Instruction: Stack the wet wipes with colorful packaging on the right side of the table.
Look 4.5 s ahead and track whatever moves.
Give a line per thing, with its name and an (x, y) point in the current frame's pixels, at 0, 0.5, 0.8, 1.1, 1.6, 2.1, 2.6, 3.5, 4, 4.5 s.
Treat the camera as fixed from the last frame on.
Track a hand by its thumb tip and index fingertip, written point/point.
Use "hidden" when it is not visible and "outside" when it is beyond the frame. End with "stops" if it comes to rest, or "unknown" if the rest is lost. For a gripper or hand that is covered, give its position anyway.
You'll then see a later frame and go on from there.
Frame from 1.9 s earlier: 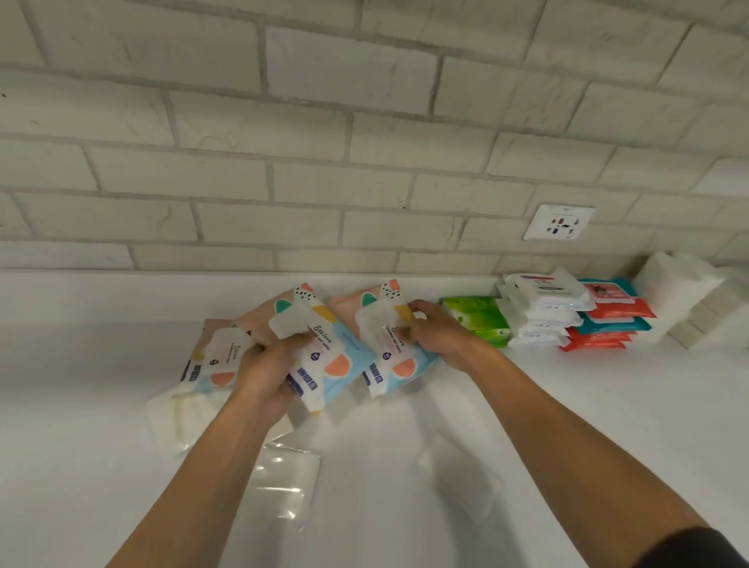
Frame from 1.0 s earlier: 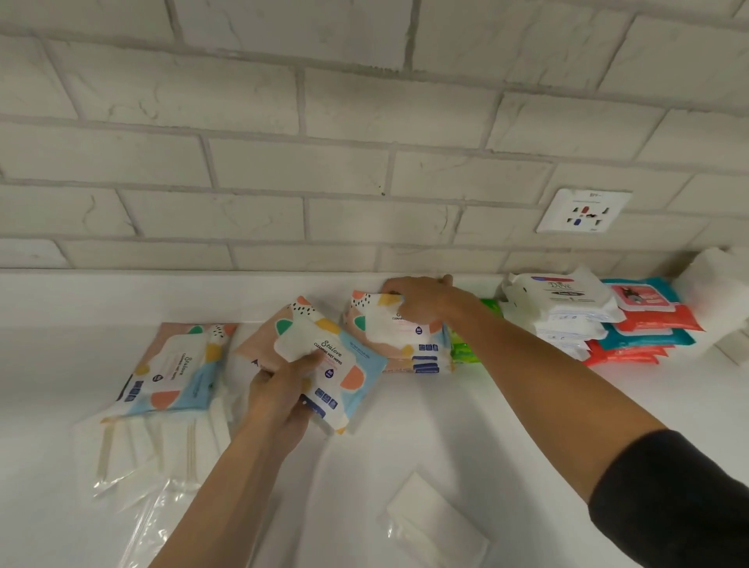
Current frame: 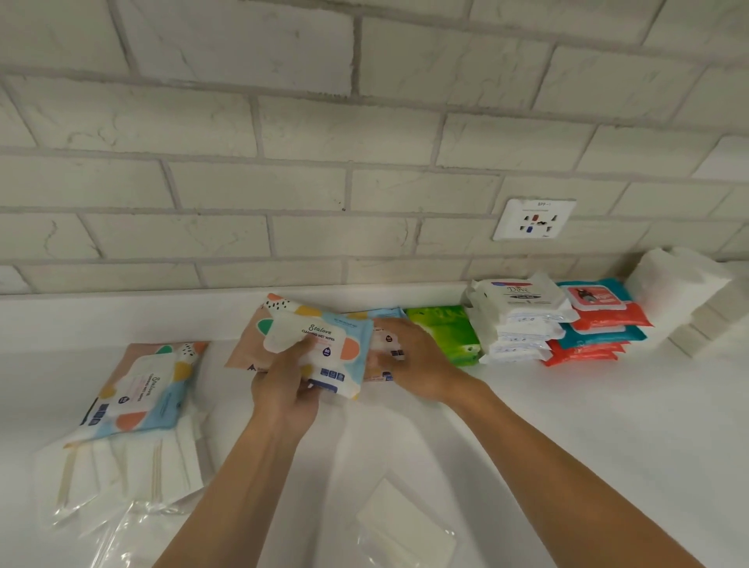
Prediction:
colorful wet wipes pack: (380, 334) (373, 352) (368, 363) stops
colorful wet wipes pack: (302, 343) (350, 337) (362, 326) (367, 324) (365, 329) (366, 342) stops
colorful wet wipes pack: (143, 389) (143, 389) (143, 389) (143, 389) (143, 389) (143, 389) (144, 388) (107, 389) (169, 414) (286, 407)
left hand: (321, 343)/(307, 332) (336, 333)/(330, 325) (333, 332)/(322, 325) (336, 338)/(337, 337) (302, 337)/(291, 330) (153, 362)/(142, 347) (137, 386)/(113, 371) (120, 358)/(122, 354) (154, 388)/(163, 371) (247, 391)/(238, 374)
right hand: (376, 350)/(373, 317) (373, 338)/(374, 322) (383, 321)/(397, 304) (390, 317)/(408, 295) (387, 313)/(391, 303) (213, 390)/(210, 384) (151, 384)/(179, 367) (127, 402)/(174, 362) (160, 445)/(185, 404) (297, 414)/(307, 381)

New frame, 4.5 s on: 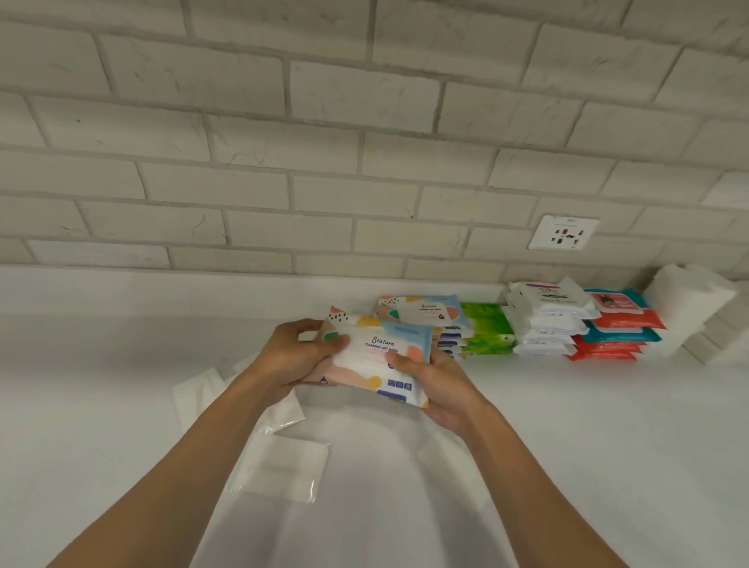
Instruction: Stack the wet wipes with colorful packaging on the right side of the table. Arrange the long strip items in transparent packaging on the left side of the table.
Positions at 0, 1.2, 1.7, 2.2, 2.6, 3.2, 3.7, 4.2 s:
colorful wet wipes pack: (374, 356) (421, 306) stops
clear packet with napkin and stick: (453, 468) (453, 468) (453, 468) (453, 468) (453, 468) (428, 480) (392, 450) (356, 394)
clear packet with napkin and stick: (284, 467) (284, 467) (284, 467) (284, 467) (284, 467) (284, 475) (264, 487) (274, 389)
left hand: (350, 340)/(337, 331) (391, 312)/(393, 315) (398, 309)/(380, 294) (388, 345)/(385, 334) (328, 418)/(333, 406) (294, 487)/(291, 444) (277, 487)/(271, 459) (281, 370)/(274, 365)
right hand: (385, 360)/(388, 341) (439, 300)/(453, 288) (450, 301)/(452, 288) (453, 352)/(447, 337) (438, 461)/(443, 433) (417, 476)/(432, 432) (393, 435)/(403, 410) (354, 383)/(370, 347)

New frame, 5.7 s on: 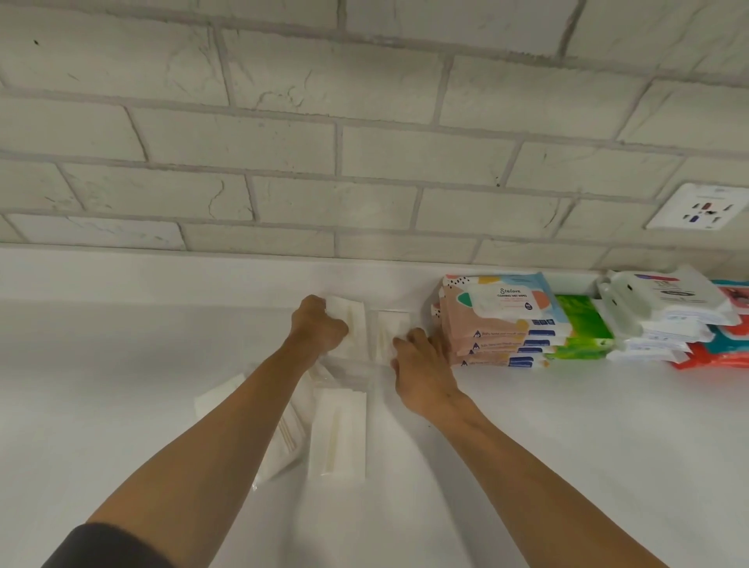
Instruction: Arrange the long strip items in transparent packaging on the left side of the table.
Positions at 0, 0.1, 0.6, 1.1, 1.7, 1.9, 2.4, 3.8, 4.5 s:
clear packet with napkin and stick: (339, 434) (339, 434) (339, 434) (339, 434) (339, 434) (339, 434) (354, 476) (405, 383) (395, 334)
clear packet with napkin and stick: (321, 379) (321, 379) (321, 379) (321, 379) (321, 379) (321, 379) (314, 416) (316, 366) (342, 329)
left hand: (346, 328)/(325, 306) (346, 330)/(324, 309) (365, 343)/(352, 320) (326, 344)/(318, 321) (313, 384)/(310, 367) (313, 387)/(306, 368) (303, 415)/(310, 368) (304, 349)/(315, 330) (337, 318)/(318, 306)
right hand: (402, 366)/(398, 346) (402, 365)/(399, 345) (394, 358)/(388, 334) (389, 358)/(381, 338) (362, 380)/(353, 362) (364, 382)/(356, 363) (335, 459)/(383, 402) (416, 382)/(435, 349) (410, 336)/(410, 313)

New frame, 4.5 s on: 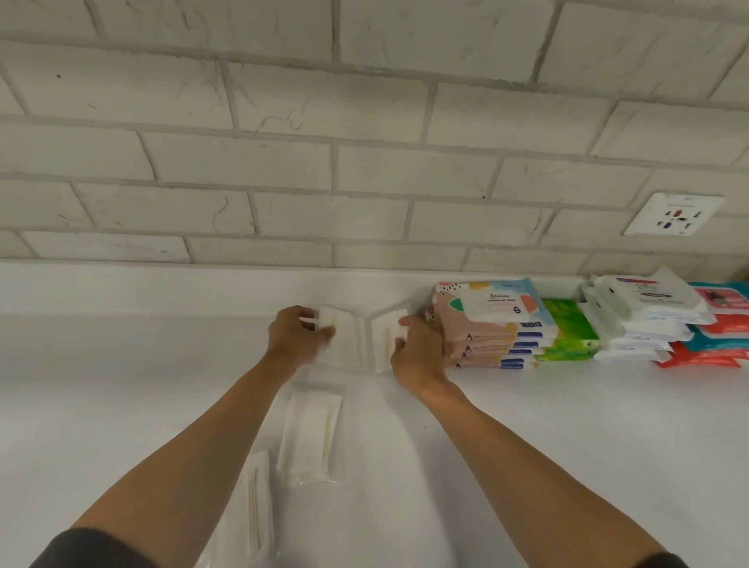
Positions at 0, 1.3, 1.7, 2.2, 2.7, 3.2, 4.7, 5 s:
clear packet with napkin and stick: (206, 434) (206, 434) (206, 434) (205, 446) (201, 450) (211, 435) (343, 341) (345, 343)
clear packet with napkin and stick: (310, 433) (310, 433) (310, 433) (311, 420) (324, 423) (325, 431) (390, 344) (393, 343)
left hand: (334, 326)/(316, 315) (328, 325)/(314, 326) (297, 358)/(299, 350) (225, 447)/(199, 415) (223, 465)/(159, 447) (213, 432)/(207, 429) (339, 337)/(314, 334) (344, 339)/(316, 338)
right hand: (404, 341)/(404, 319) (389, 348)/(401, 339) (361, 368)/(372, 357) (286, 453)/(339, 411) (324, 461)/(345, 418) (343, 454)/(346, 438) (399, 365)/(410, 366) (399, 374)/(416, 357)

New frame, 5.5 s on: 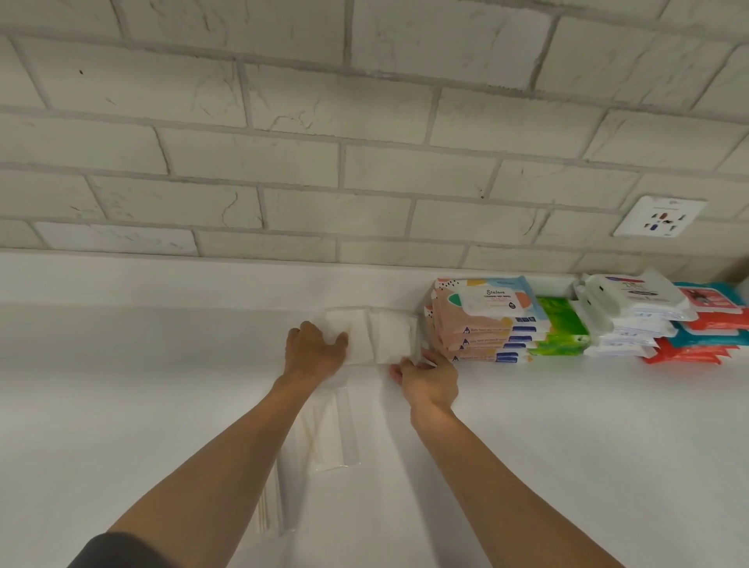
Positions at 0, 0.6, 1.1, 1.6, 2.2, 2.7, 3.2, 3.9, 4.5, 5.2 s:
clear packet with napkin and stick: (269, 501) (269, 501) (257, 494) (244, 474) (292, 384) (339, 339) (348, 335) (351, 334) (352, 333) (336, 334)
clear packet with napkin and stick: (330, 430) (330, 430) (314, 422) (340, 432) (401, 358) (397, 336) (391, 334) (395, 334) (393, 333) (371, 331)
left hand: (343, 331)/(317, 334) (294, 365)/(284, 357) (276, 457)/(215, 432) (268, 476)/(214, 437) (295, 374)/(268, 361) (324, 330)/(310, 323) (340, 324)/(322, 321) (341, 324)/(312, 335) (351, 332)/(323, 320) (333, 333)/(310, 326)
right hand: (406, 361)/(419, 349) (348, 402)/(361, 388) (300, 460)/(319, 425) (344, 483)/(359, 413) (405, 378)/(413, 361) (410, 357)/(411, 340) (403, 354)/(407, 338) (409, 353)/(420, 333) (386, 347)/(401, 325) (369, 344)/(384, 327)

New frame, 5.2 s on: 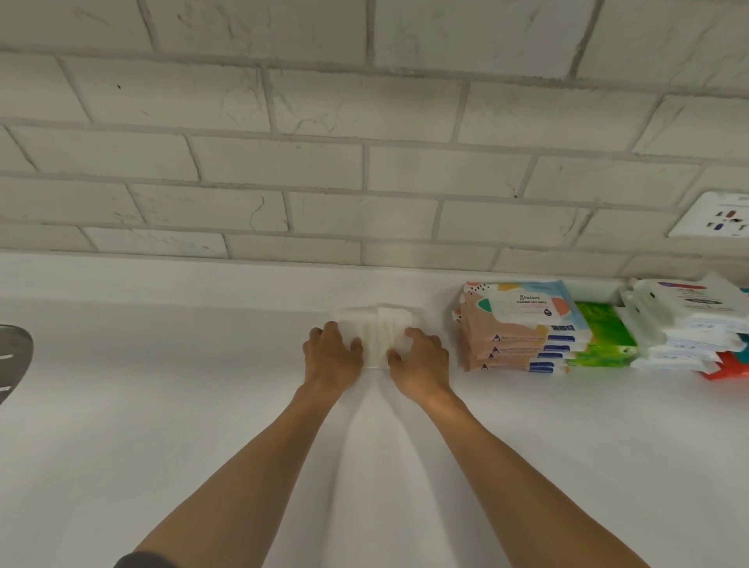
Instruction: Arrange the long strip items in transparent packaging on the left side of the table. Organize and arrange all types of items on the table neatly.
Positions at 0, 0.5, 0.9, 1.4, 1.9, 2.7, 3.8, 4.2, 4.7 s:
colorful wet wipes pack: (523, 350) (523, 350) (523, 350) (523, 350) (523, 350) (523, 350) (518, 350) (510, 347) (504, 345)
colorful wet wipes pack: (523, 340) (523, 340) (523, 340) (523, 340) (523, 340) (523, 340) (519, 339) (511, 337) (505, 335)
pair of colorful wet wipes packs: (521, 364) (521, 364) (521, 364) (521, 364) (521, 364) (521, 364) (513, 364) (506, 360) (498, 359)
clear packet with napkin and stick: (359, 337) (308, 334) (283, 332) (251, 331) (243, 332) stops
clear packet with napkin and stick: (394, 335) (342, 331) (312, 330) (280, 327) (272, 329) stops
left hand: (356, 336)/(334, 328) (301, 334)/(282, 322) (275, 332)/(257, 319) (237, 330)/(221, 317) (230, 332)/(213, 318) (223, 321)/(211, 303) (520, 337)/(489, 317) (506, 315)/(474, 309) (501, 307)/(470, 299)
right hand: (392, 349)/(408, 331) (335, 347)/(356, 326) (306, 345)/(330, 327) (270, 343)/(296, 324) (261, 342)/(290, 329) (292, 335)/(309, 327) (561, 341)/(584, 340) (564, 334)/(576, 330) (557, 331)/(555, 322)

